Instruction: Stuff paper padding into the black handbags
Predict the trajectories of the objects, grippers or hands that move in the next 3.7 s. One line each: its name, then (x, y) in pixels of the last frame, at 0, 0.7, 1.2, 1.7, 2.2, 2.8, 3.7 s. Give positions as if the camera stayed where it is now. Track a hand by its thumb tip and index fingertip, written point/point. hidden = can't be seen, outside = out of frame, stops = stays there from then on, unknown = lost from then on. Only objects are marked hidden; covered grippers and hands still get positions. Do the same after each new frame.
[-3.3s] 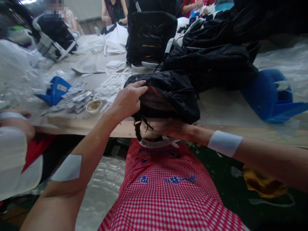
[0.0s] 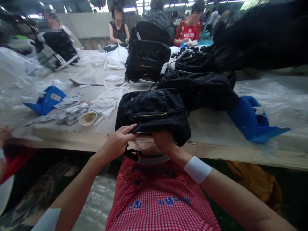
black handbag with gold zipper: (153, 116) (154, 116) (153, 118) (156, 122) (152, 124) stops
left hand: (126, 139)/(140, 136) (138, 147)/(152, 138) (130, 135)/(142, 124) (119, 146)/(120, 147) (119, 150)/(122, 148) (122, 152)/(122, 152) (127, 156)/(125, 156)
right hand: (152, 131)/(148, 126) (180, 146)/(181, 149) (191, 160)/(185, 159) (193, 158)/(193, 156) (121, 167)/(119, 158) (124, 165)/(124, 167) (138, 156)/(140, 159)

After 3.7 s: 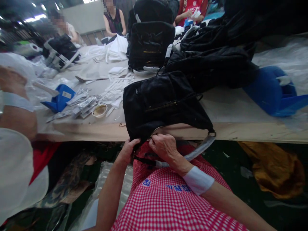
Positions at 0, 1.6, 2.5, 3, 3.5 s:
black handbag with gold zipper: (164, 106) (168, 108) (171, 112) (166, 114) (170, 116)
left hand: (141, 139)/(139, 140) (144, 130)/(142, 127) unknown

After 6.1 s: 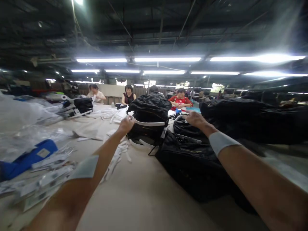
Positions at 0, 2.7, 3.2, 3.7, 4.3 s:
black handbag with gold zipper: (200, 160) outside (154, 140) (170, 215) (164, 211)
right hand: (181, 116)/(182, 116) (185, 179)/(184, 173) (236, 179)/(234, 173) outside outside

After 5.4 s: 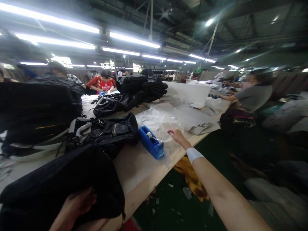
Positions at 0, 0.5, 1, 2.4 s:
black handbag with gold zipper: (65, 189) (68, 187) (70, 185) (66, 202)
small white paper piece: hidden hidden (165, 127) (98, 181)

